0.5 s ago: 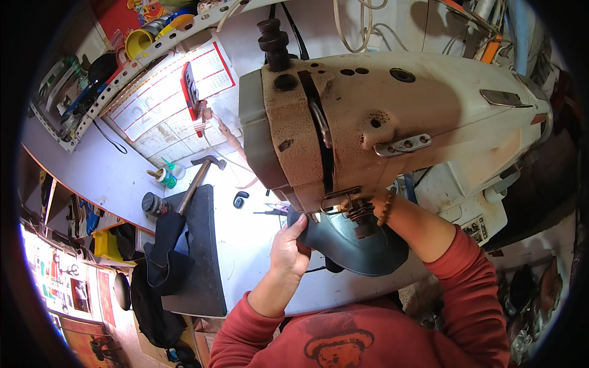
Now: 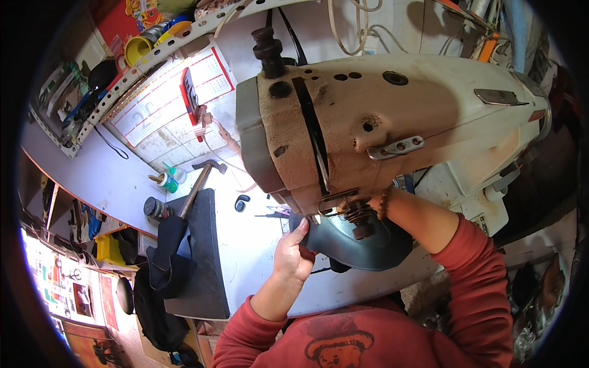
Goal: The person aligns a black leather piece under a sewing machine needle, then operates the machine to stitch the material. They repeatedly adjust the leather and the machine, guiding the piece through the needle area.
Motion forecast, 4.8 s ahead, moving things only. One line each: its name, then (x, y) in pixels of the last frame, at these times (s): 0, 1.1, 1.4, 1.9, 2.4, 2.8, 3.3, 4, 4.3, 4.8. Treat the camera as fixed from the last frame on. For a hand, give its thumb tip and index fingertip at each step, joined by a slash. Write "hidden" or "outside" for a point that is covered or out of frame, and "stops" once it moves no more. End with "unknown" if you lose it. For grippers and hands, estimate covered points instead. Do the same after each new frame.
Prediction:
black leather piece: (357, 245) (348, 234) (348, 234) (349, 233) (347, 234) (347, 234) (347, 234) (337, 230) (334, 231) (333, 233)
left hand: (302, 222)/(308, 218) (312, 228)/(315, 229) (311, 229)/(314, 230) (315, 243)/(323, 245) outside (308, 291)/(300, 270) (286, 226)/(282, 227) (301, 210)/(305, 207) stops
right hand: (333, 196)/(320, 188) (409, 200)/(404, 183) (463, 194)/(461, 178) (536, 89)/(535, 78) (551, 101)/(549, 98) (551, 107)/(550, 101) (505, 206)/(520, 183) (359, 236)/(350, 226) (360, 228)/(351, 218) (358, 231)/(348, 220)

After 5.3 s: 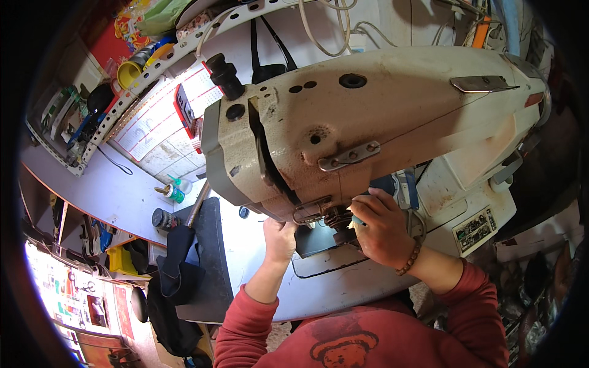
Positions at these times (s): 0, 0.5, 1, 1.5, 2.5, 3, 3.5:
black leather piece: (326, 236) (326, 236) (323, 235) (318, 248) (315, 238) (314, 251) (313, 250)
left hand: (294, 210)/(302, 211) (295, 211)/(303, 212) (295, 211)/(300, 206) (299, 232)/(303, 228) (294, 230)/(301, 220) (303, 234)/(301, 220) (305, 233)/(301, 221)
right hand: (353, 232)/(344, 221) (353, 226)/(344, 218) (357, 222)/(343, 217) (358, 228)/(346, 220) (522, 134)/(530, 130) (543, 72)/(540, 65) (543, 116)/(536, 110)

